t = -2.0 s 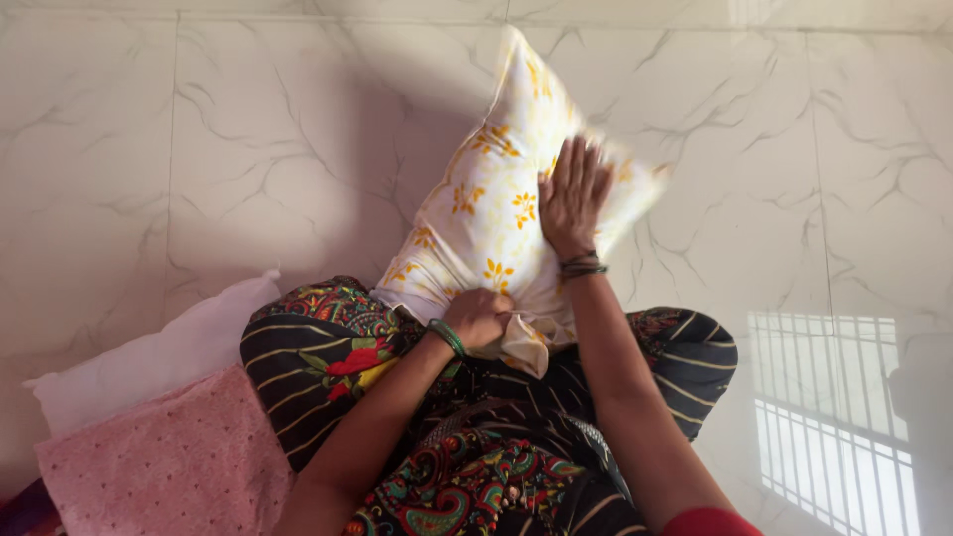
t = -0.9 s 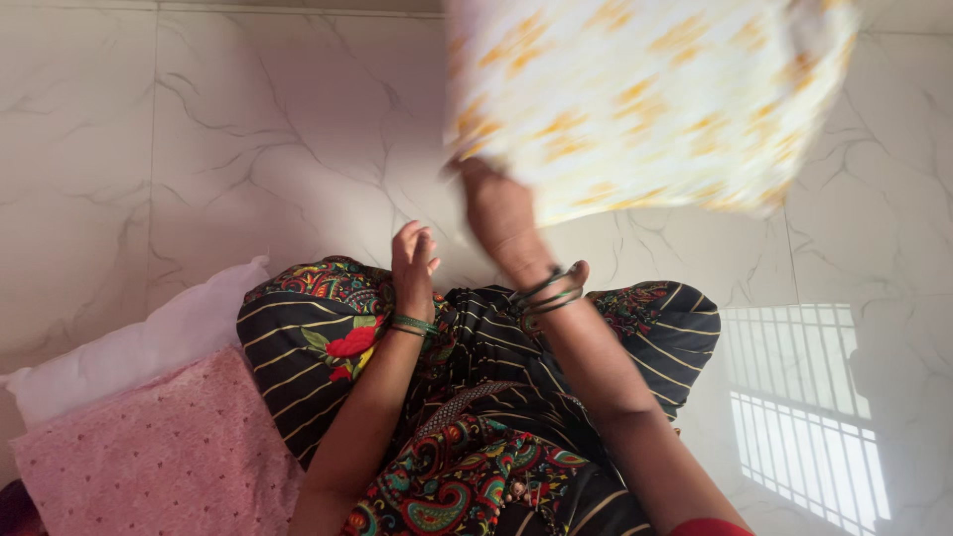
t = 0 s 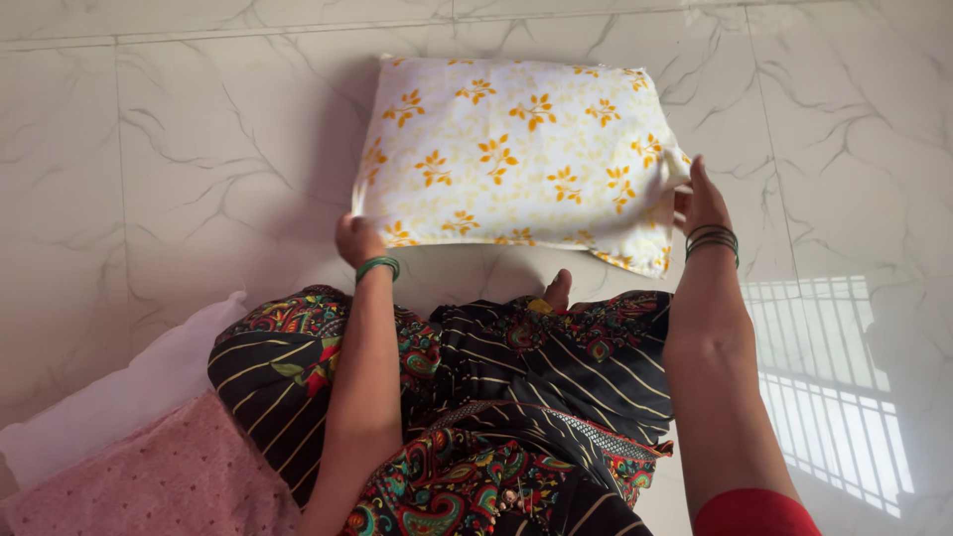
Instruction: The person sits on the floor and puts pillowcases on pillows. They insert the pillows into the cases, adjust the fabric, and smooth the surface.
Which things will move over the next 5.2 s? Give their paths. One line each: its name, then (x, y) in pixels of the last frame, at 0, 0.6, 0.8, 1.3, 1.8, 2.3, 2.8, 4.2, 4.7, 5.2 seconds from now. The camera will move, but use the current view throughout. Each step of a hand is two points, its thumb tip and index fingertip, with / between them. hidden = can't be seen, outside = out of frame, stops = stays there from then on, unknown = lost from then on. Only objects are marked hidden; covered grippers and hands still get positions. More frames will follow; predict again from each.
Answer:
pillow in white case with yellow leaf print: (514, 155) (501, 165) (483, 172) (477, 170) (468, 199) (463, 183) (443, 187) (359, 184) (387, 208) (392, 190)
left hand: (354, 215)/(353, 211) (325, 231)/(336, 244) (325, 233)/(337, 246) (325, 225)/(329, 219) (282, 72)/(261, 53) (415, 220)/(404, 172) (575, 252)/(585, 193) (495, 239)/(507, 223) (505, 275)/(526, 268) (533, 194)/(536, 169)
right hand: (689, 156)/(671, 176) (696, 134)/(718, 126) (659, 184)/(684, 160) (629, 246)/(626, 233) (661, 95)/(677, 67) (641, 210)/(646, 214) (625, 206)/(627, 208) (513, 258)/(504, 257) (566, 184)/(566, 174) (558, 168)/(541, 146)

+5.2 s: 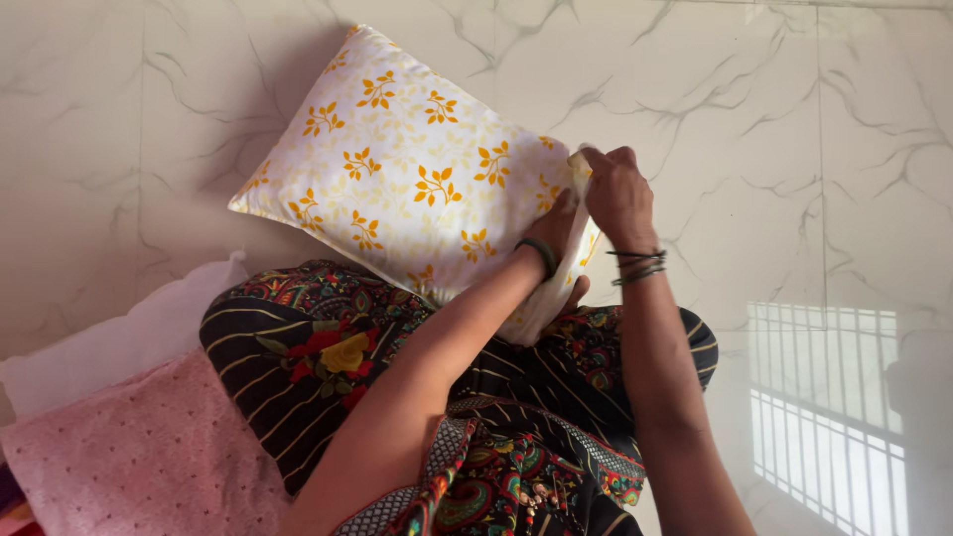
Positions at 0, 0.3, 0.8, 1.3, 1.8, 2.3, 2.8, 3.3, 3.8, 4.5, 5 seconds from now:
pillow in white case with yellow leaf print: (421, 176) (404, 163) (404, 169) (427, 160) (462, 163) (464, 171) (459, 173) (459, 180) (459, 184) (452, 183) (450, 152)
left hand: (563, 198)/(569, 172) (547, 138)/(544, 113) (511, 274)/(505, 258) (440, 234)/(432, 227) (446, 230)/(423, 179) (474, 244)/(444, 178) (477, 247)/(447, 181) (462, 213)/(440, 163) (512, 245)/(515, 224) (555, 337)/(572, 295) (277, 96)/(245, 93)
right hand: (595, 175)/(581, 150) (608, 155)/(590, 149) (551, 184)/(544, 168) (597, 168)/(592, 169) (554, 173)/(586, 145) (573, 193)/(587, 193) (601, 175)/(605, 165) (502, 188)/(551, 144) (568, 141)/(583, 112) (541, 89)/(553, 88) (600, 97)/(601, 93)

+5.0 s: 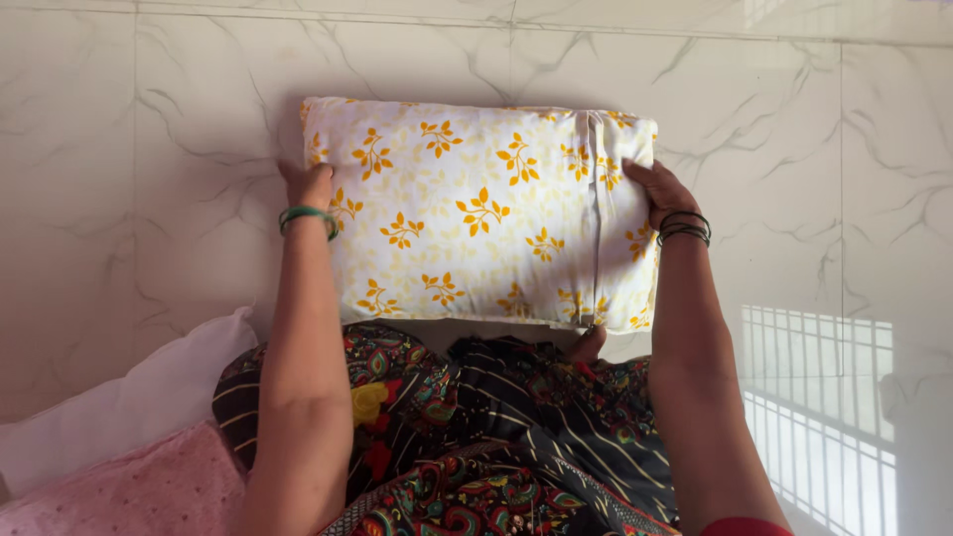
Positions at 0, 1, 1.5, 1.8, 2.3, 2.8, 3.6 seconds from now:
pillow in white case with yellow leaf print: (481, 211) (513, 144) (527, 153) (526, 167) (535, 167) (531, 164) (517, 214)
left hand: (329, 167)/(299, 164) (344, 211)/(340, 216) (374, 226)/(372, 218) (388, 234)/(375, 227) (387, 256)/(379, 252) (390, 251)/(385, 248) (475, 245)/(445, 195)
right hand: (626, 165)/(625, 160) (666, 226)/(675, 234) (649, 227)/(666, 214) (623, 199)/(657, 185) (469, 215)/(477, 172) (639, 198)/(672, 194) (490, 189)/(503, 156)

